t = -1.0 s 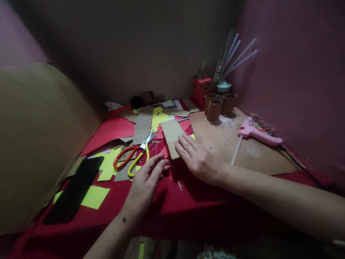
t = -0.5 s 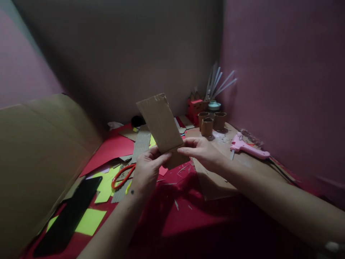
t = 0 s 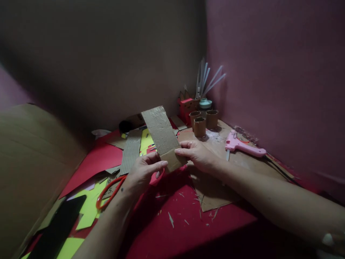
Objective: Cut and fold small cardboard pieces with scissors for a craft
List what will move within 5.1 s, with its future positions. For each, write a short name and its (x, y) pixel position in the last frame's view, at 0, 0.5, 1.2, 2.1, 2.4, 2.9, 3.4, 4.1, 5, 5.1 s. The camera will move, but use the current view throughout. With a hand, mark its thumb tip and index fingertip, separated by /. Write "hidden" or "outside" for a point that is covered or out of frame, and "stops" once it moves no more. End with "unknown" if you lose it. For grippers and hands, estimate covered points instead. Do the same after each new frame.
brown cardboard strip: (164, 138) (163, 144) (160, 144) (175, 151) (177, 179) (176, 175) (171, 174) (172, 178) (167, 169) (166, 169)
left hand: (170, 163)/(168, 161) (168, 160)/(166, 164) (169, 161)/(168, 153) (173, 162)/(173, 152) (169, 163)/(171, 160) (161, 154)/(169, 152) (176, 175)/(172, 178) (173, 183)/(177, 180) (160, 172)/(163, 171) (163, 172)/(165, 173)
right hand: (174, 153)/(172, 154) (173, 156)/(168, 156) (173, 159)/(165, 154) (175, 159)/(173, 149) (177, 159)/(176, 154) (175, 153)/(178, 148) (169, 167)/(170, 167) (171, 190)/(165, 187) (170, 180)/(164, 178) (169, 177)/(169, 180)

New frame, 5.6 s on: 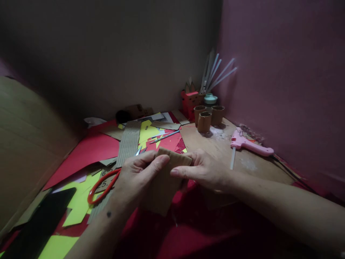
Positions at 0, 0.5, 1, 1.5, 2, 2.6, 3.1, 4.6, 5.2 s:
brown cardboard strip: (164, 180) (167, 188) (177, 201) (184, 207) (155, 208) (171, 153) (173, 156) (181, 148) (180, 147)
left hand: (169, 157)/(168, 167) (170, 155)/(169, 161) (175, 166)/(172, 170) (175, 167)/(167, 174) (179, 167)/(177, 167) (169, 154)/(171, 165) (172, 157)/(173, 166) (190, 170)/(186, 177) (191, 172)/(189, 182)
right hand: (170, 175)/(172, 182) (168, 179)/(170, 190) (171, 188)/(176, 195) (173, 200)/(179, 205) (177, 184)/(166, 166) (178, 161)/(178, 162) (177, 157)/(183, 161) (180, 155)/(179, 156) (179, 153)/(176, 153)

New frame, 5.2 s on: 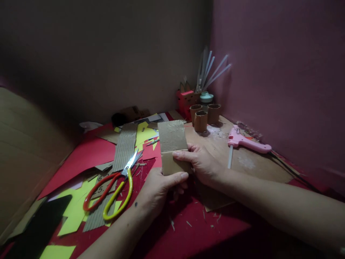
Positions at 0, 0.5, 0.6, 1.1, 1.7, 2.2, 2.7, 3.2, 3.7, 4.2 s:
brown cardboard strip: (175, 149) (175, 150) (174, 154) (172, 160) (165, 161) (156, 156) (158, 159) (152, 163) (161, 160) (157, 155)
left hand: (187, 174)/(185, 184) (172, 158)/(174, 160) (171, 158)/(173, 158) (175, 162)/(176, 158) (172, 161)/(174, 157) (164, 159)/(165, 157) (162, 164)/(163, 157) (162, 165)/(170, 166) (164, 163)/(164, 161) (162, 162)/(161, 163)
right hand: (173, 155)/(171, 155) (175, 157)/(173, 153) (172, 161)/(170, 157) (169, 162)/(167, 166) (170, 161)/(175, 170) (166, 168)/(169, 170) (169, 169)/(173, 176) (170, 176)/(171, 179) (169, 166)/(170, 168) (170, 164)/(164, 157)

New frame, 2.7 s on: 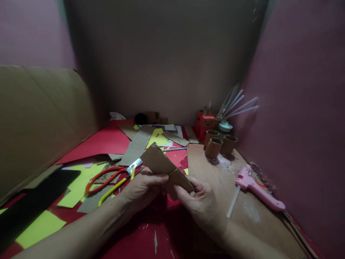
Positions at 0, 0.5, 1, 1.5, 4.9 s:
brown cardboard strip: (167, 170) (160, 173) (169, 172) (167, 167) (185, 157)
scissors with red and yellow handles: (118, 178) (118, 178) (118, 178) (118, 178) (152, 197)
left hand: (170, 178)/(171, 171) (169, 179)/(176, 183) (170, 177)/(171, 175) (170, 175)/(167, 175) (145, 208)/(153, 192)
right hand: (174, 185)/(174, 194) (172, 192)/(171, 196) (175, 182)/(173, 183) (177, 181)/(173, 172) (197, 165)/(195, 160)

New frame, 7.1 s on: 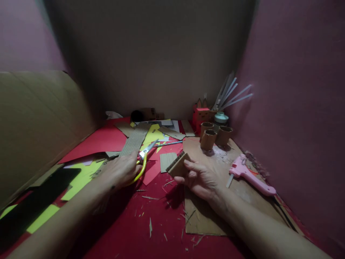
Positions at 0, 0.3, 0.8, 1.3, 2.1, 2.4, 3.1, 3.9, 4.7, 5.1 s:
brown cardboard strip: (179, 165) (179, 168) (169, 167) (165, 160) (175, 162) (174, 164) (168, 161) (169, 176) (171, 179) (173, 175)
left hand: (141, 164)/(140, 161) (174, 160)/(173, 170) (158, 155)/(159, 160) unknown
right hand: (183, 163)/(182, 158) (187, 157)/(181, 157) (177, 178)/(176, 156) (176, 176)/(177, 162) (176, 171)/(179, 159) (175, 174)/(174, 161) (189, 159)/(188, 149) (182, 167)/(177, 155) (168, 190)/(167, 159) (166, 187)/(167, 160)

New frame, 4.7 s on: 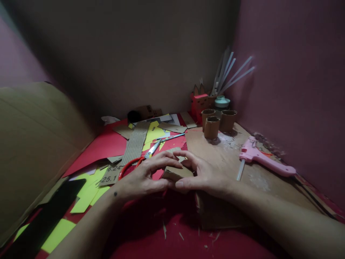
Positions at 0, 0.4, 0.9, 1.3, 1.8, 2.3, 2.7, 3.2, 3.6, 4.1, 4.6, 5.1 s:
brown cardboard strip: (177, 175) (179, 171) (179, 170) (171, 172) (170, 173) (180, 174) (179, 176) (175, 184) (173, 180) (165, 165) (169, 166) (175, 170)
left hand: (175, 181)/(187, 169) (174, 181)/(184, 161) (175, 176)/(183, 172) (164, 170)/(170, 165) (166, 165)/(173, 163) (177, 175)/(184, 172) (177, 178)/(184, 174) (177, 167)/(181, 169) (173, 161)/(176, 168) (156, 146)/(163, 151) (161, 151)/(168, 154) (170, 156)/(176, 157)
right hand: (175, 187)/(170, 155) (173, 185)/(170, 156) (173, 190)/(168, 153) (185, 181)/(165, 157) (184, 178)/(169, 155) (175, 181)/(171, 159) (174, 181)/(179, 174) (175, 178)/(180, 170) (177, 166)/(179, 169) (184, 155)/(178, 162) (176, 171)/(174, 159) (176, 176)/(171, 159)

